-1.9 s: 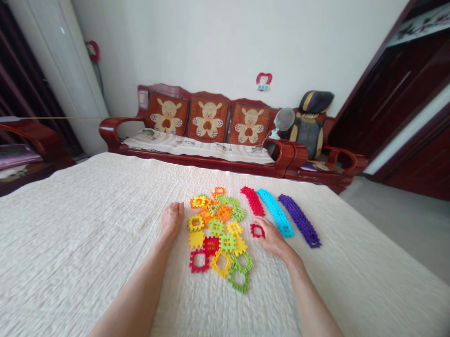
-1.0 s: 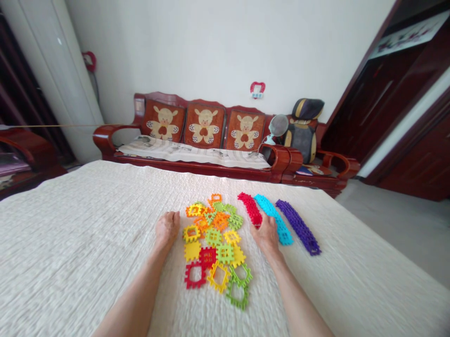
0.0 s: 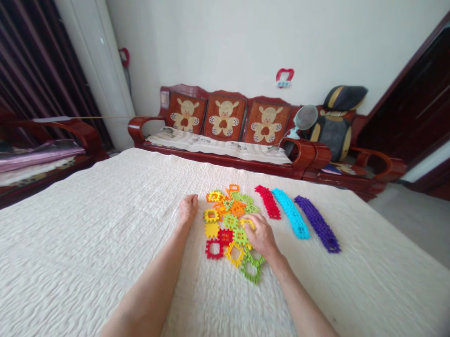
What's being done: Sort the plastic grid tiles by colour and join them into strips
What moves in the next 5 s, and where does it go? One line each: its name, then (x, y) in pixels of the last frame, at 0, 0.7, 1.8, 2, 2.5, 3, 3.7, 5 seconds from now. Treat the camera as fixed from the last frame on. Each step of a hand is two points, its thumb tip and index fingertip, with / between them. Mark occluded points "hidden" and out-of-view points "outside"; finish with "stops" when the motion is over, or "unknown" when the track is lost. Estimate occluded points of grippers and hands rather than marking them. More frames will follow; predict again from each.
red window grid tile: (225, 237) (224, 231) (271, 237) (270, 236) (267, 231) (268, 231) (274, 217) (276, 218)
left hand: (196, 196)/(198, 197) (196, 197)/(198, 197) (196, 197)/(198, 197) (197, 197)/(198, 197) (198, 197)/(199, 198) (198, 197)/(199, 198) (198, 197)/(199, 198) (188, 212)/(194, 210)
right hand: (247, 223)/(243, 218) (224, 239)/(225, 225) (268, 242)/(276, 229) (270, 241)/(274, 228) (271, 232)/(274, 220) (263, 231)/(275, 222) (271, 218)/(278, 207) (216, 260)/(212, 245)

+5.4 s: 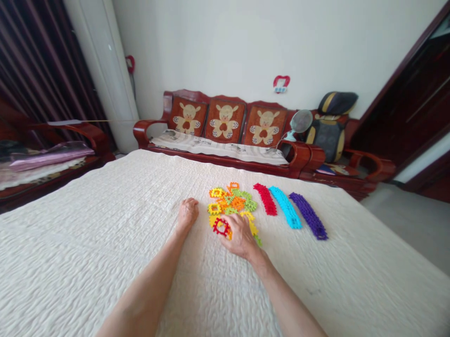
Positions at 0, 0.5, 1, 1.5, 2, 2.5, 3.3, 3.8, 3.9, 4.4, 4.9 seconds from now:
red frame tile: (221, 227) (269, 228) (270, 230) (272, 213) stops
left hand: (195, 205)/(199, 205) (195, 205)/(198, 205) (203, 198)/(205, 197) (203, 198)/(205, 197) (203, 198)/(205, 197) (203, 198)/(206, 197) (207, 194)/(209, 193) (205, 195)/(208, 192) (205, 195)/(208, 192) (217, 188)/(219, 188) (208, 189)/(212, 190)
right hand: (224, 234)/(222, 218) (269, 236)/(269, 220) (276, 239)/(266, 224) (268, 213)/(276, 206) (268, 211)/(277, 207) (266, 211)/(270, 205) (234, 199)/(232, 194) (242, 193)/(242, 190) (242, 193)/(242, 190) (241, 192)/(239, 190) (238, 195)/(235, 194)

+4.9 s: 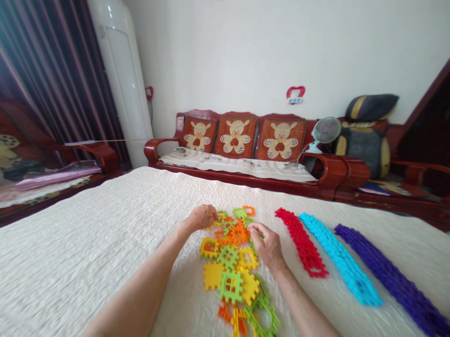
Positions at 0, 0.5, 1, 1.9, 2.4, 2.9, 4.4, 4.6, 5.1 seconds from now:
green frame tile: hidden hidden hidden (258, 221) (264, 226) (263, 226) (261, 208) stops
left hand: (210, 217)/(217, 218) (227, 225)/(223, 222) (220, 218)/(226, 212) (228, 211)/(230, 203) (201, 207)/(204, 203) stops
right hand: (252, 229)/(248, 228) (267, 222)/(263, 220) (258, 224)/(254, 220) (263, 226)/(258, 217) (274, 231)/(268, 222) (268, 231)/(264, 224) (267, 211)/(264, 209) (268, 212)/(265, 210) (259, 212)/(254, 205)

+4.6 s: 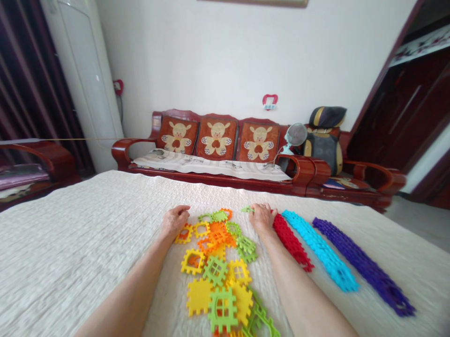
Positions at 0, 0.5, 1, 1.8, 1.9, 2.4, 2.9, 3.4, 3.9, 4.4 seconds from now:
green frame tile: hidden hidden hidden (255, 298) (254, 298) (247, 296) (244, 295) (252, 287) stops
green window grid tile: (222, 309) (222, 309) (222, 309) (222, 309) (222, 309) (214, 315) (212, 316) (214, 320) stops
solid yellow tile: (242, 302) (242, 302) (242, 302) (242, 302) (242, 302) (232, 299) (231, 298) (235, 309) stops
left hand: (185, 213)/(189, 209) (184, 212)/(188, 207) (181, 225)/(183, 217) (183, 236)/(191, 229) (183, 236)/(190, 229) (184, 236)/(190, 230) (184, 236)/(190, 230) (184, 236)/(190, 229) (195, 237)/(198, 229) (183, 234)/(189, 224)
right hand: (254, 212)/(251, 211) (247, 213)/(241, 206) (266, 272)/(259, 262) (257, 299)/(255, 291) (256, 297)/(255, 293) (251, 292)/(252, 297) (247, 286)/(249, 288) (260, 279)/(258, 275) stops

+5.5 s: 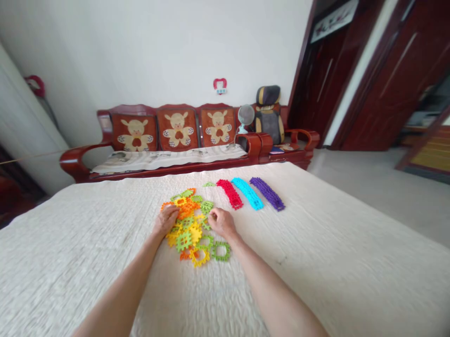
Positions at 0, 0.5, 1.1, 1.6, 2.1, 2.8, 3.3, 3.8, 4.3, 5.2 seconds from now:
left hand: (178, 211)/(181, 211) (177, 213)/(180, 213) (178, 209)/(180, 212) (165, 205)/(170, 212) (161, 208)/(165, 206) (161, 210)/(165, 206) (161, 210)/(165, 205) (178, 203)/(183, 200) (176, 217)/(178, 212) (165, 212)/(169, 205)

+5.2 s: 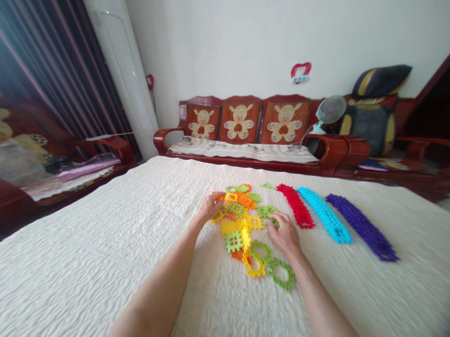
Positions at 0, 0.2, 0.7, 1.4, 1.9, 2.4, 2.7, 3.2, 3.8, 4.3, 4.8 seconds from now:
green window grid tile: (237, 210) (237, 210) (237, 210) (237, 210) (246, 207) (252, 195) (254, 190) (257, 190) (257, 190) hidden hidden
green grid tile: (231, 190) (231, 190) (231, 190) (231, 190) (231, 190) (231, 190) (236, 189) (243, 188) (237, 181) (258, 190) (258, 190)
left hand: (221, 201)/(225, 195) (215, 201)/(217, 193) (225, 221)/(227, 211) (235, 196)/(236, 191) (244, 216)/(239, 206) unknown

